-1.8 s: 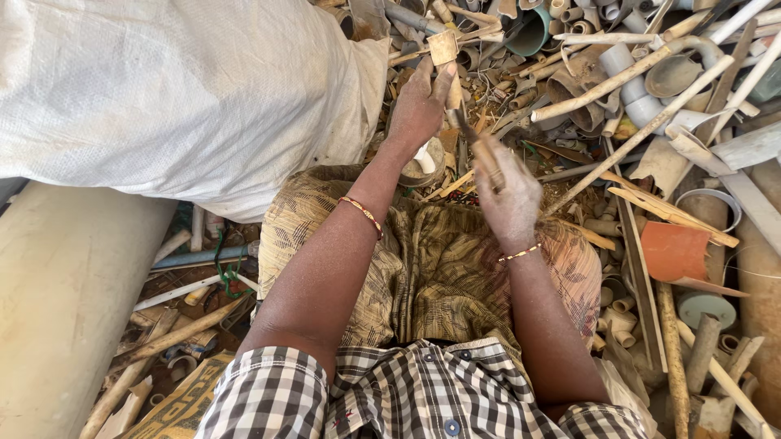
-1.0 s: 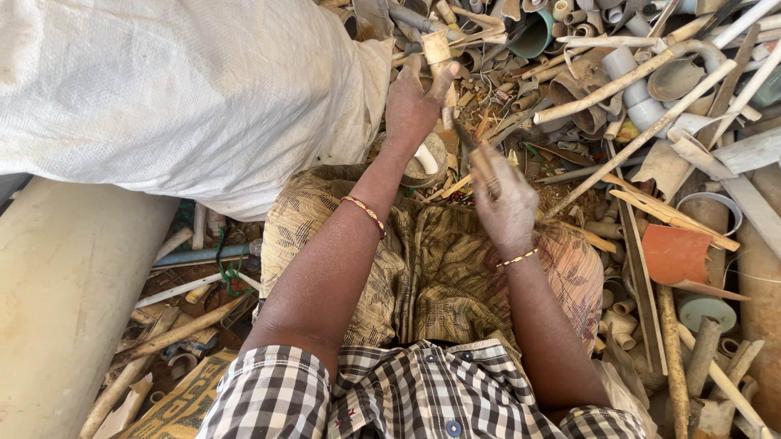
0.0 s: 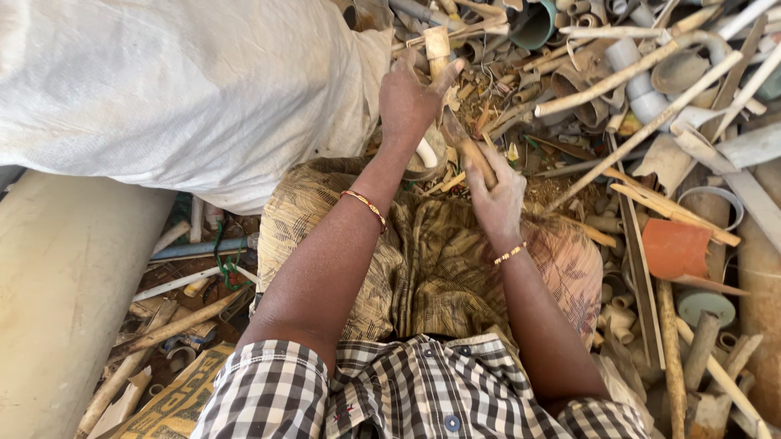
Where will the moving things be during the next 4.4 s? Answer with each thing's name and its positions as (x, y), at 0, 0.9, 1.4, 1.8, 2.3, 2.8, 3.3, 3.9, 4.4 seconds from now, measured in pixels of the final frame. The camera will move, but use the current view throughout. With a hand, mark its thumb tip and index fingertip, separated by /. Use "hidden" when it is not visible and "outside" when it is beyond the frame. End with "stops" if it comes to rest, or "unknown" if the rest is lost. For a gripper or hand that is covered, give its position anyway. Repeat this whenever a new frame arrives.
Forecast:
wooden-handled knife: (465, 145) (459, 162) (461, 153) (469, 146) (471, 146) (480, 144) (513, 133) (494, 141) (500, 141)
beige pipe with valve fitting: (439, 65) (432, 65) (442, 63) (442, 68) (450, 89) (449, 87) (446, 82) (462, 109) (459, 115)
short white pipe piece: hidden hidden (416, 142) (417, 143) (418, 154) (420, 153) (416, 157) (411, 163) (407, 162)
left hand: (463, 71)/(424, 75) (451, 66)/(416, 69) (443, 62)/(448, 76) (435, 64)/(451, 82) (455, 80)/(456, 100) (461, 85)/(449, 97) (452, 100)/(444, 94) (471, 124)/(469, 120) (466, 117)/(464, 119)
right hand: (469, 163)/(476, 147) (464, 173)/(470, 159) (467, 167)/(472, 151) (471, 161)/(482, 150) (469, 157)/(483, 137) (497, 154)/(488, 152) (513, 153)/(522, 137) (499, 164)/(507, 131) (505, 163)/(513, 129)

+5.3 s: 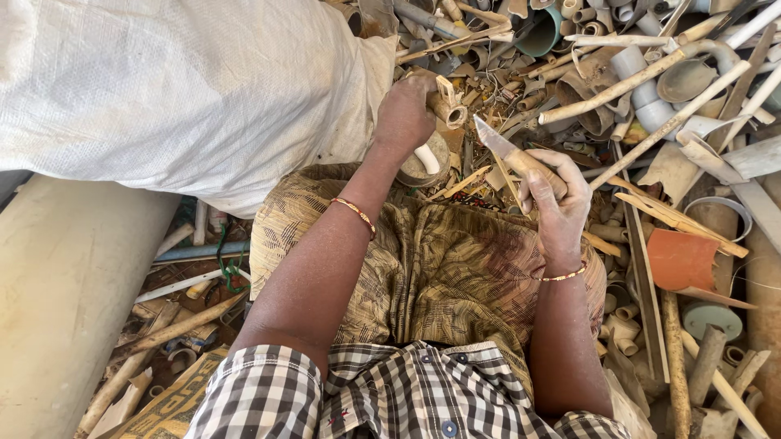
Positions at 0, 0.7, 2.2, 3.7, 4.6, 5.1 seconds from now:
wooden-handled knife: (512, 156) (501, 162) (509, 162) (546, 168) (559, 155) (577, 176)
beige pipe with valve fitting: (444, 106) (440, 108) (445, 114) (504, 168) (522, 145) (542, 145)
short white pipe piece: hidden hidden hidden hidden (454, 115) (441, 132)
left hand: (421, 109)/(432, 96) (422, 112)/(437, 97) (421, 110)/(427, 99) (484, 175)/(498, 154) (453, 122)/(439, 63) (458, 86)/(471, 94)
right hand: (531, 169)/(529, 156) (515, 167)/(514, 158) (527, 163)/(526, 157) (516, 173)/(523, 162) (544, 154)/(545, 158) (558, 160)/(559, 157)

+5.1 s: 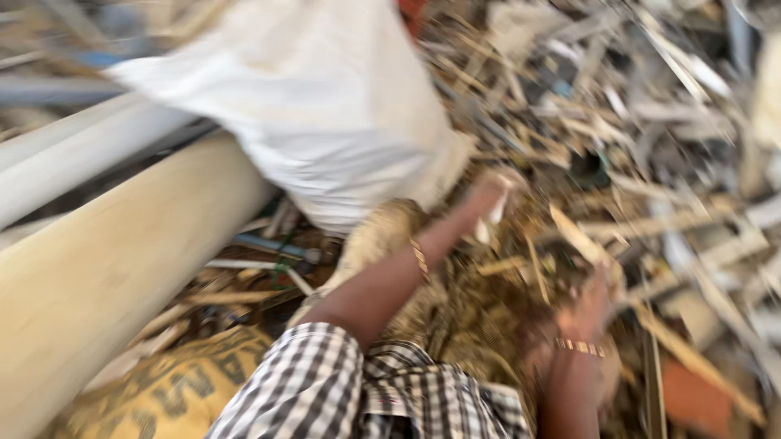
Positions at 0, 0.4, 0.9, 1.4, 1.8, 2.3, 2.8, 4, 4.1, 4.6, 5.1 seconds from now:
wooden-handled knife: (614, 276) (594, 238) (591, 228) (615, 245) (602, 256) hidden hidden hidden hidden hidden (529, 261)
beige pipe with valve fitting: (585, 240) (559, 242) (500, 177) hidden hidden hidden hidden hidden hidden hidden hidden
short white pipe piece: (497, 207) (525, 235) (469, 186) (449, 166) (436, 151) (420, 135) hidden hidden hidden hidden (524, 241)
left hand: (521, 174)/(529, 183) (539, 256)/(539, 233) (487, 188)/(486, 170) outside/(160, 5) (212, 4)/(193, 13) (439, 156)/(455, 143) (495, 239)/(487, 225) (513, 250)/(500, 224) (499, 254)/(488, 230) (507, 255)/(498, 236) (508, 257)/(507, 240)
right hand: (598, 257)/(599, 255) (570, 245)/(576, 241) (568, 235)/(568, 230) (597, 247)/(591, 245) (587, 258)/(582, 255) (442, 226)/(439, 223) (431, 217)/(430, 208) (482, 232)/(483, 223) (479, 232)/(480, 223) (504, 235)/(505, 228) (536, 248)/(530, 248)

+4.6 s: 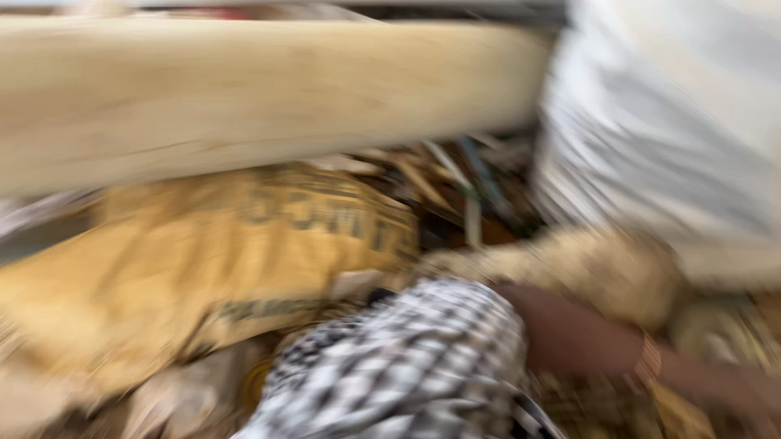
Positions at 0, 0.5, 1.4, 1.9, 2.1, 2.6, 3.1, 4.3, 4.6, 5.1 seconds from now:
wooden-handled knife: hidden (715, 353) (705, 342) (707, 346) (719, 349) (714, 349) (699, 345) (757, 377) (743, 390) (767, 422)
short white pipe piece: hidden (728, 331) (723, 319) (717, 325) (715, 325) (713, 327) (715, 325) (706, 337) (711, 297) outside
left hand: (686, 325)/(695, 300) (686, 328)/(704, 311) (676, 308)/(691, 297) (670, 308)/(687, 302) (684, 311)/(700, 305) (670, 309)/(687, 304) (678, 309)/(690, 305) (674, 338)/(688, 328) (691, 307)/(685, 284) outside
right hand: (708, 304)/(717, 299) (744, 349)/(732, 343) (716, 341)/(711, 340) (718, 341)/(707, 345) (730, 345)/(713, 342) (720, 345)/(704, 343) (708, 344)/(700, 342) (713, 354)/(752, 347) (754, 390)/(759, 379) (772, 420)/(765, 417)

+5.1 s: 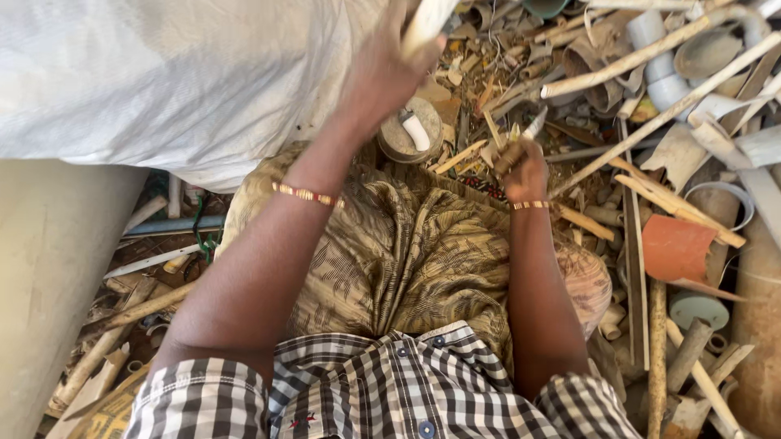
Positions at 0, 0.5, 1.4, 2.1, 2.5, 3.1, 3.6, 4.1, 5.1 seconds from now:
wooden-handled knife: (522, 141) (464, 144) (503, 86) (483, 87) (473, 91) (474, 87) (509, 63) (490, 88) (485, 88)
short white pipe piece: (428, 21) (464, 28) (479, 62) (473, 60) (469, 70) (464, 68) (470, 53) (476, 68) (478, 69)
left hand: (446, 41)/(425, 1) (456, 60)/outside (462, 91)/(452, 72) (463, 85)/(447, 73) (455, 89)/(446, 80) (448, 89)/(440, 80) (472, 75)/(458, 59) (468, 101)/(457, 83) (474, 102)/(458, 81)
right hand: (523, 138)/(519, 140) (441, 153)/(447, 149) (499, 87)/(499, 80) (486, 86)/(493, 86) (478, 99)/(477, 96) (482, 85)/(477, 91) (509, 78)/(494, 82) (502, 84)/(500, 83) (502, 81)/(491, 85)

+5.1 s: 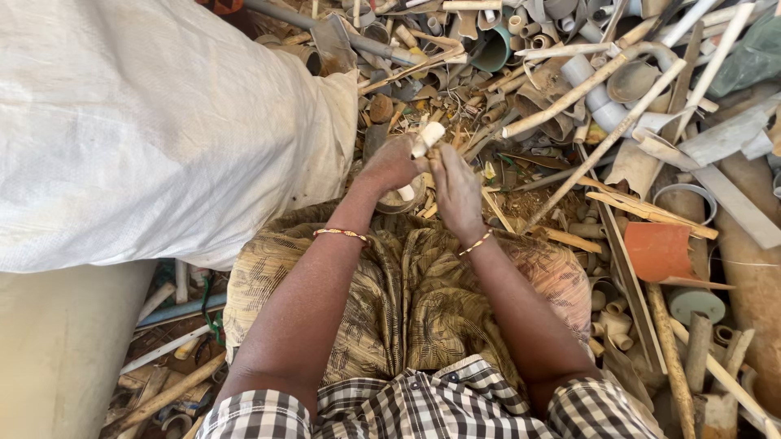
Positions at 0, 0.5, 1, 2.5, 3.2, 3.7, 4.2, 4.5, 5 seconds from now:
wooden-handled knife: (433, 154) (426, 157) (465, 139) (426, 155) (441, 152) (432, 156) stops
left hand: (428, 165)/(413, 150) (416, 162)/(404, 134) (416, 158)/(411, 120) (423, 163)/(412, 136) (419, 171)/(404, 163) (404, 161)/(402, 156) (397, 169)/(404, 151) (403, 166)/(396, 158) (393, 162)/(391, 158)
right hand: (445, 146)/(439, 150) (437, 149)/(435, 151) (457, 136)/(456, 132) (430, 167)/(430, 144) (444, 156)/(441, 159) (435, 154)/(430, 160) stops

